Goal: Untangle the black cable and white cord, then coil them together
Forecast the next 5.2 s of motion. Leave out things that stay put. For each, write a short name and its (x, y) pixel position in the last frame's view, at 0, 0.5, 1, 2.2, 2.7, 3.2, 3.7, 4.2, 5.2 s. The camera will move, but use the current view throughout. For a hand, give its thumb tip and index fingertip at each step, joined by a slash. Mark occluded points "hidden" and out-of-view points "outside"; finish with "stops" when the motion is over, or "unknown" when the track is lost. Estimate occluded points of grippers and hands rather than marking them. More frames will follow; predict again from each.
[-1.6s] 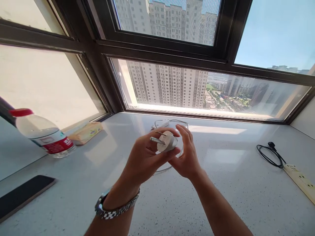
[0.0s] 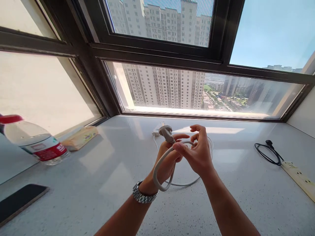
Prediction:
white power strip with white cord: (172, 149) (157, 139) (157, 142) (177, 122) (175, 133) (185, 158) (156, 147) (159, 136) (175, 179)
right hand: (173, 145)/(188, 131) (168, 163)/(167, 149) (200, 152)/(208, 153) (223, 133)/(226, 139) (210, 136)/(212, 142) (191, 151)/(194, 154) (192, 150)/(196, 151) (223, 128)/(220, 131) (176, 158)/(194, 154)

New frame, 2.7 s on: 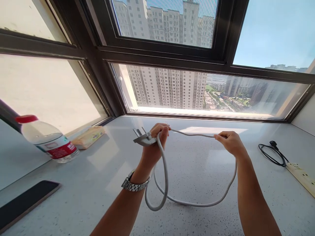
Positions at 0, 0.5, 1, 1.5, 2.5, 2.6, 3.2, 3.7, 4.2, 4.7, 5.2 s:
white power strip with white cord: (180, 133) (189, 157) (161, 147) (163, 136) (181, 177) (180, 176) (166, 159) (170, 179) (190, 158) (193, 149) (189, 155)
left hand: (171, 128)/(169, 138) (195, 144)/(181, 153) (65, 133)/(85, 147) unknown
right hand: (214, 136)/(216, 142) (195, 150)/(198, 154) (196, 149)/(199, 151) (226, 128)/(224, 132) (183, 157)/(199, 153) (183, 150)/(197, 148) (169, 158)/(173, 159) (179, 149)/(185, 157) (200, 136)/(206, 142) (216, 129)/(211, 140) (212, 127)/(209, 142)

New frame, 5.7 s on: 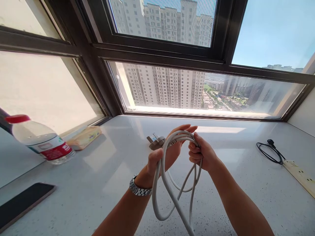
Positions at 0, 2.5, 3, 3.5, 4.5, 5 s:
white power strip with white cord: (177, 170) (151, 168) (165, 170) (168, 172) (167, 174) (169, 178)
right hand: (196, 132)/(196, 148) (212, 164)/(211, 151) (214, 159)/(219, 144) (216, 154)/(222, 144) (217, 155)/(223, 146) (230, 175)/(227, 160)

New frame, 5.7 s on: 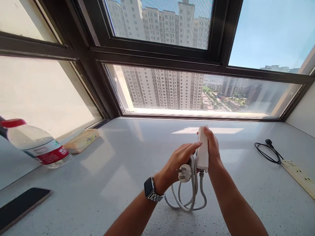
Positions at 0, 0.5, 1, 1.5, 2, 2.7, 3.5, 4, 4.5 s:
white power strip with white cord: (194, 174) (178, 167) (188, 170) (233, 173) (229, 165) (236, 134) stops
right hand: (205, 126)/(203, 135) (191, 142)/(178, 151) (196, 148)/(192, 158) (219, 160)/(220, 161) (216, 182)/(216, 159) (240, 148)/(241, 140) (234, 148)/(238, 147) (263, 142)/(266, 148) (275, 145)/(273, 145)

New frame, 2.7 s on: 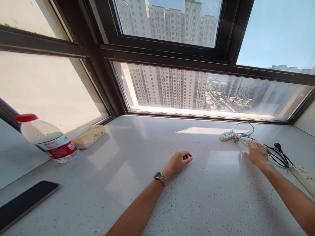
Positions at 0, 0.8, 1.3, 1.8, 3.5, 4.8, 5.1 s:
white power strip with white cord: (241, 136) (240, 136) (240, 136) (240, 136) (240, 136) (237, 133) (235, 140)
cream power strip with black cable: (283, 161) (283, 161) (279, 157) (278, 158) (287, 138) (217, 176) (224, 183)
left hand: (192, 158)/(191, 159) (192, 159)/(191, 160) (192, 160)/(191, 161) (191, 160)/(191, 161) (204, 159)/(204, 158) (200, 146)/(191, 154) (206, 141)/(196, 148)
right hand: (245, 151)/(246, 142) (238, 151)/(243, 150) (269, 146)/(273, 153) (283, 149)/(280, 149) (276, 130)/(273, 136) (237, 140)/(238, 144) (228, 132)/(225, 135)

